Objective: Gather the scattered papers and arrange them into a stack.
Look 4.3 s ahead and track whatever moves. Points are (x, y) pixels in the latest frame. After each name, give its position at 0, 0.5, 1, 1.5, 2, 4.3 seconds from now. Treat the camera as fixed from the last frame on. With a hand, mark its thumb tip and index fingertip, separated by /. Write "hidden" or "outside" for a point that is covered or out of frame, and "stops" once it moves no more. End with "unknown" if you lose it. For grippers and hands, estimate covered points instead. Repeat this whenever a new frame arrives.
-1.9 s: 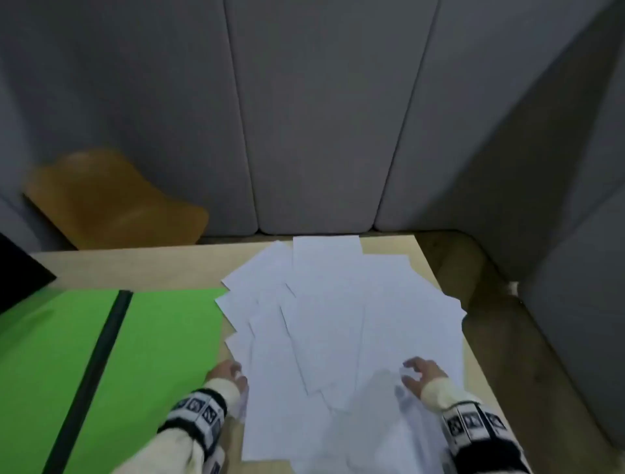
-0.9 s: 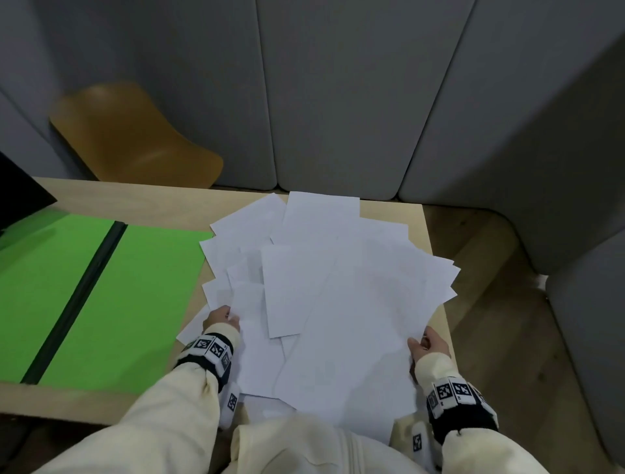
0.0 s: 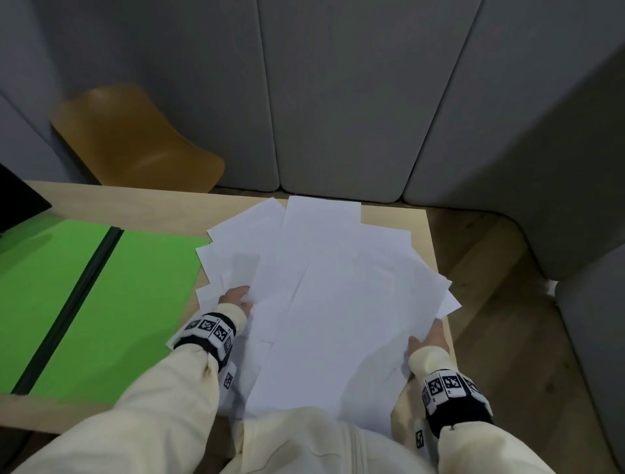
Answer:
left hand: (247, 301)/(246, 286) (262, 302)/(241, 284) (230, 311)/(227, 307) (232, 269)/(229, 285) (236, 313)/(233, 312) (277, 334)/(261, 329)
right hand: (415, 339)/(430, 321) (388, 335)/(397, 336) (415, 329)/(405, 323) (394, 301)/(403, 304) (383, 310)/(385, 303) (381, 328)/(402, 330)

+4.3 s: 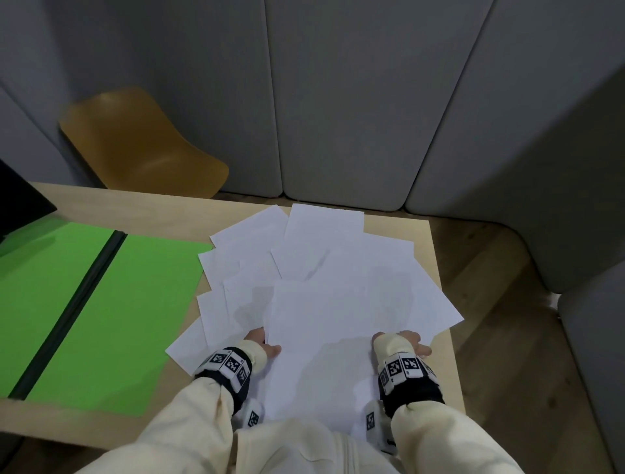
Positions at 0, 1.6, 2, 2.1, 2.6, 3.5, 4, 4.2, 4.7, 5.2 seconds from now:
white paper sheets: (320, 318) (321, 322) (314, 317) (315, 317) (316, 316) (331, 311) (350, 292) (367, 288) (340, 294) (304, 317)
left hand: (278, 344)/(261, 337) (262, 325)/(255, 321) (261, 329)/(252, 325) (245, 331)/(233, 327) (244, 334)/(237, 324) (240, 334)/(232, 329) (226, 331)/(210, 331) (220, 328)/(210, 325) (242, 333)/(233, 327) (242, 318)/(224, 333)
right hand: (383, 340)/(403, 342) (370, 345)/(374, 332) (376, 322)/(393, 319) (400, 333)/(432, 335) (397, 328)/(403, 326) (434, 321)/(449, 325) (480, 288)/(492, 293) (493, 290)/(507, 298) (419, 290)/(440, 292) (366, 314)/(385, 305)

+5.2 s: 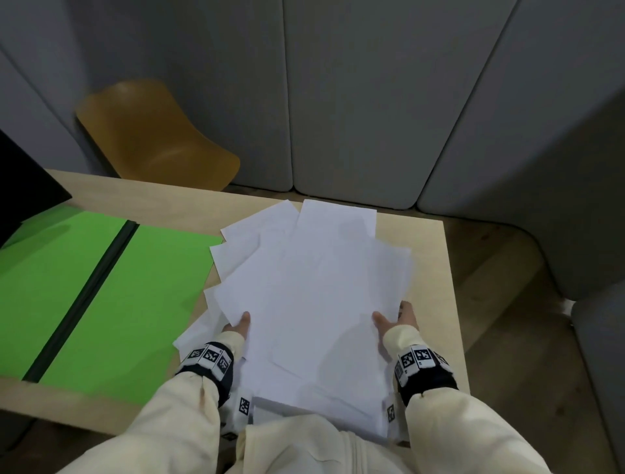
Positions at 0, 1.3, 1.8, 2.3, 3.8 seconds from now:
left hand: (250, 313)/(231, 327) (273, 322)/(242, 315) (248, 309)/(237, 298) (256, 311)/(233, 311) (270, 310)/(260, 321)
right hand: (375, 314)/(395, 305) (356, 326)/(381, 303) (388, 383)/(395, 374) (389, 355)/(376, 357) (427, 322)/(419, 318)

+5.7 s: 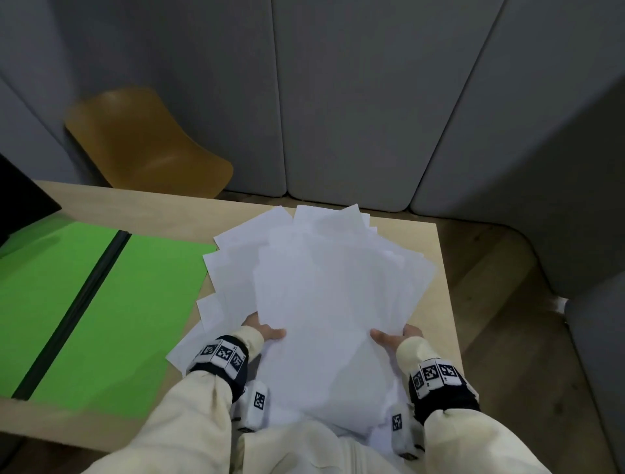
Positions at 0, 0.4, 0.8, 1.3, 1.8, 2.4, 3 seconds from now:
white paper sheets: (322, 318) (330, 327) (315, 330) (312, 326) (327, 324) stops
right hand: (370, 331)/(405, 331) (403, 338)/(415, 332) (378, 335)/(391, 330) (365, 342)/(391, 331) (399, 349)/(414, 341) (384, 351)/(396, 353) (385, 348)/(396, 346)

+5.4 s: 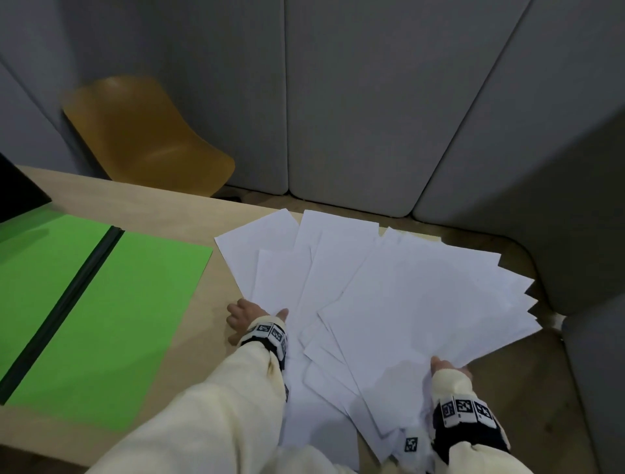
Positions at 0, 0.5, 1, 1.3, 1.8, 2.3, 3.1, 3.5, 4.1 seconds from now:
white paper sheets: (371, 323) (365, 324) (357, 328) (340, 328) (316, 297) (324, 296) (326, 335) (338, 338) (327, 341)
right hand: (435, 361)/(440, 368) (424, 354)/(432, 362) (420, 357)/(431, 369) (419, 364)/(430, 373) (400, 367)/(414, 370) (384, 370)/(407, 373) (370, 359)/(396, 362) (367, 336)/(397, 350) (370, 356)/(405, 361)

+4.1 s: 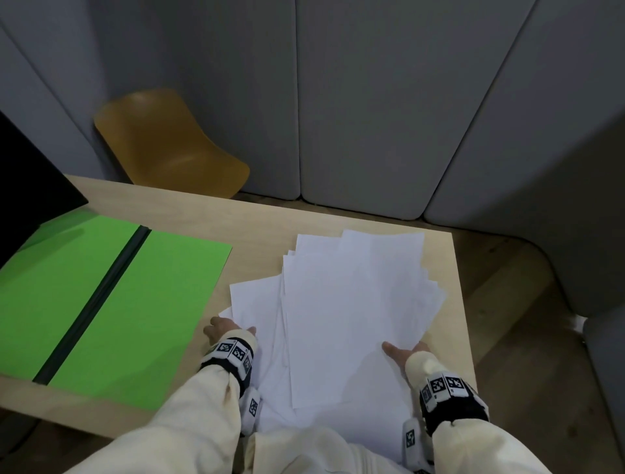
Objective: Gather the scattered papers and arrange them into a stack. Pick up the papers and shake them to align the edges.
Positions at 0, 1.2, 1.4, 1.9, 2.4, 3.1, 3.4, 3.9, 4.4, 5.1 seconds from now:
white paper sheets: (342, 330) (334, 302) (321, 301) (341, 330) (356, 293) (378, 191) (379, 177) (367, 220) (363, 234) (411, 175)
left hand: (257, 330)/(221, 327) (203, 195)/(201, 196) (240, 229)/(228, 218) (296, 328)/(269, 311) (304, 293)/(287, 307) (320, 241)/(278, 227) (302, 240)/(276, 228) (303, 269)/(278, 248) (324, 264)/(287, 241) (332, 221)/(321, 211)
right hand: (384, 344)/(418, 351) (401, 347)/(426, 357) (382, 363)/(403, 358) (358, 346)/(397, 349) (390, 335)/(412, 317) (406, 262)/(431, 259) (408, 251)/(425, 254) (400, 275)/(414, 267) (400, 271)/(418, 248) (405, 236)/(440, 235)

